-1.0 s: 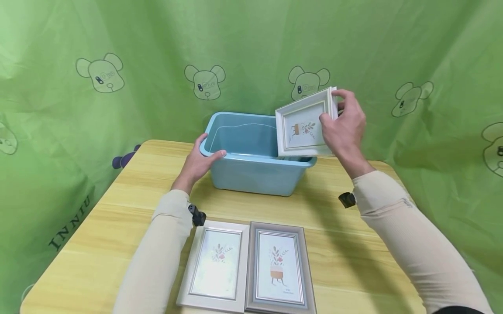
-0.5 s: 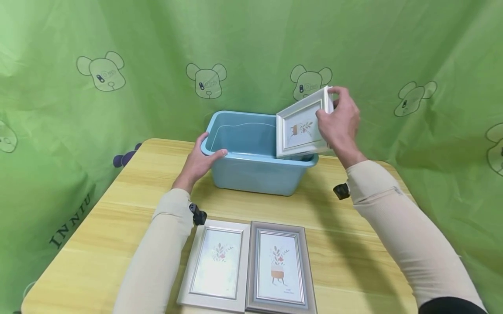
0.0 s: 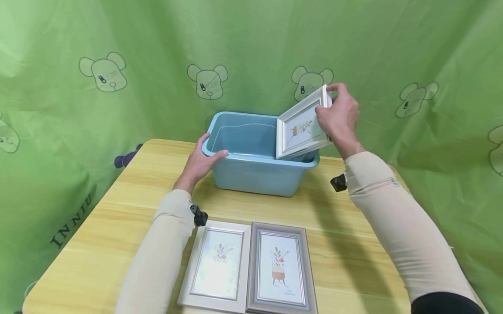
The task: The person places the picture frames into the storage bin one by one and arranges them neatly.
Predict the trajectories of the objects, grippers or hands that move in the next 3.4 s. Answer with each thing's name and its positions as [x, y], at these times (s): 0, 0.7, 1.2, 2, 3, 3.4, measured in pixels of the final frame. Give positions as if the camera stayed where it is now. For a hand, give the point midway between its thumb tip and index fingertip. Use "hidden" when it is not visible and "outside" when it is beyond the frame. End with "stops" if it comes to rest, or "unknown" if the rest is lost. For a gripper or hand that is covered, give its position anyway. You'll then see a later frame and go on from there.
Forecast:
white picture frame: [303, 126] [299, 132] [294, 138] [289, 143] [285, 148] [284, 148]
right hand: [337, 99] [326, 105] [317, 112] [311, 123] [307, 134] [308, 132]

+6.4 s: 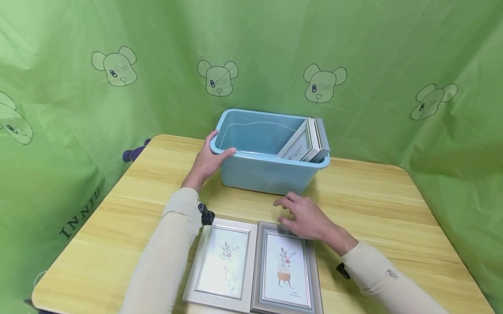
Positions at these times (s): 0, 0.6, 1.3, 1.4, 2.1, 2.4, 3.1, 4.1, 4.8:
gray-brown picture frame: [285, 267] [285, 267] [285, 267] [285, 267] [288, 266] [290, 265] [296, 266] [303, 259] [305, 222]
right hand: [288, 211] [283, 226] [285, 228] [285, 228] [290, 224] [291, 222] [295, 223] [311, 218] [331, 194]

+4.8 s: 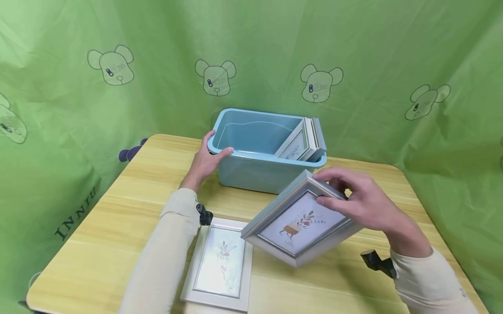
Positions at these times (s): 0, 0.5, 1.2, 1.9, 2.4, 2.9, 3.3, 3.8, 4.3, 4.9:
gray-brown picture frame: [303, 220] [302, 194] [310, 169] [326, 151] [331, 134] [326, 132] [319, 133] [319, 132] [310, 131] [305, 132]
right hand: [328, 193] [343, 172] [366, 153] [384, 140] [385, 120] [379, 113] [367, 113] [364, 112] [349, 109] [341, 111]

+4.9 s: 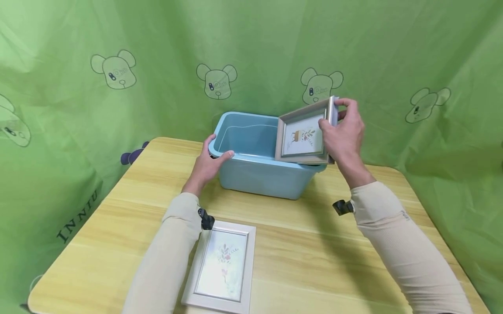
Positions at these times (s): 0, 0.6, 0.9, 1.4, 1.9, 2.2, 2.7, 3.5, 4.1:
gray-brown picture frame: [305, 133] [303, 135] [302, 137] [299, 139] [296, 142] [295, 144] [291, 147] [288, 149] [284, 149]
right hand: [340, 112] [335, 113] [333, 115] [330, 117] [323, 120] [321, 121] [316, 125] [313, 133] [309, 137]

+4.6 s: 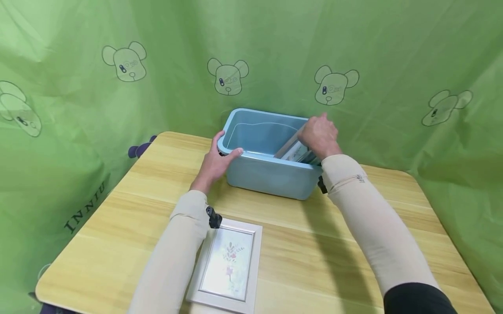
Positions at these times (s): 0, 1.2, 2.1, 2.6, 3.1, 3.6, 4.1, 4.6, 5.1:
gray-brown picture frame: [295, 148] [309, 146] stops
cream picture frame: [227, 263] [227, 263] [227, 263] [227, 263] [227, 263] [227, 265] [227, 265] [231, 264] [242, 259]
right hand: [321, 138] [303, 140] [275, 179] [255, 206] [248, 229] [251, 226] [252, 227] [256, 224] [266, 220]

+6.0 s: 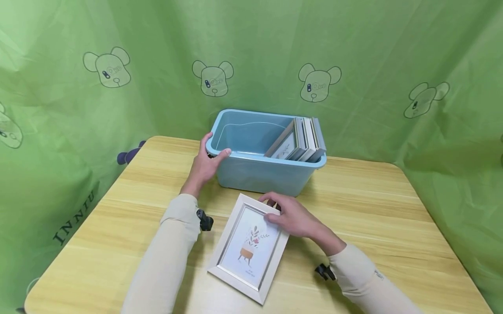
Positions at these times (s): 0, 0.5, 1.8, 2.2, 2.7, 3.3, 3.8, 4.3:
cream picture frame: [250, 247] [254, 246] [278, 193] [285, 179] [291, 159] [298, 142] [304, 127] [310, 120]
right hand: [274, 207] [276, 206] [311, 164] [322, 153] [335, 138] [349, 128] [355, 120] [357, 115]

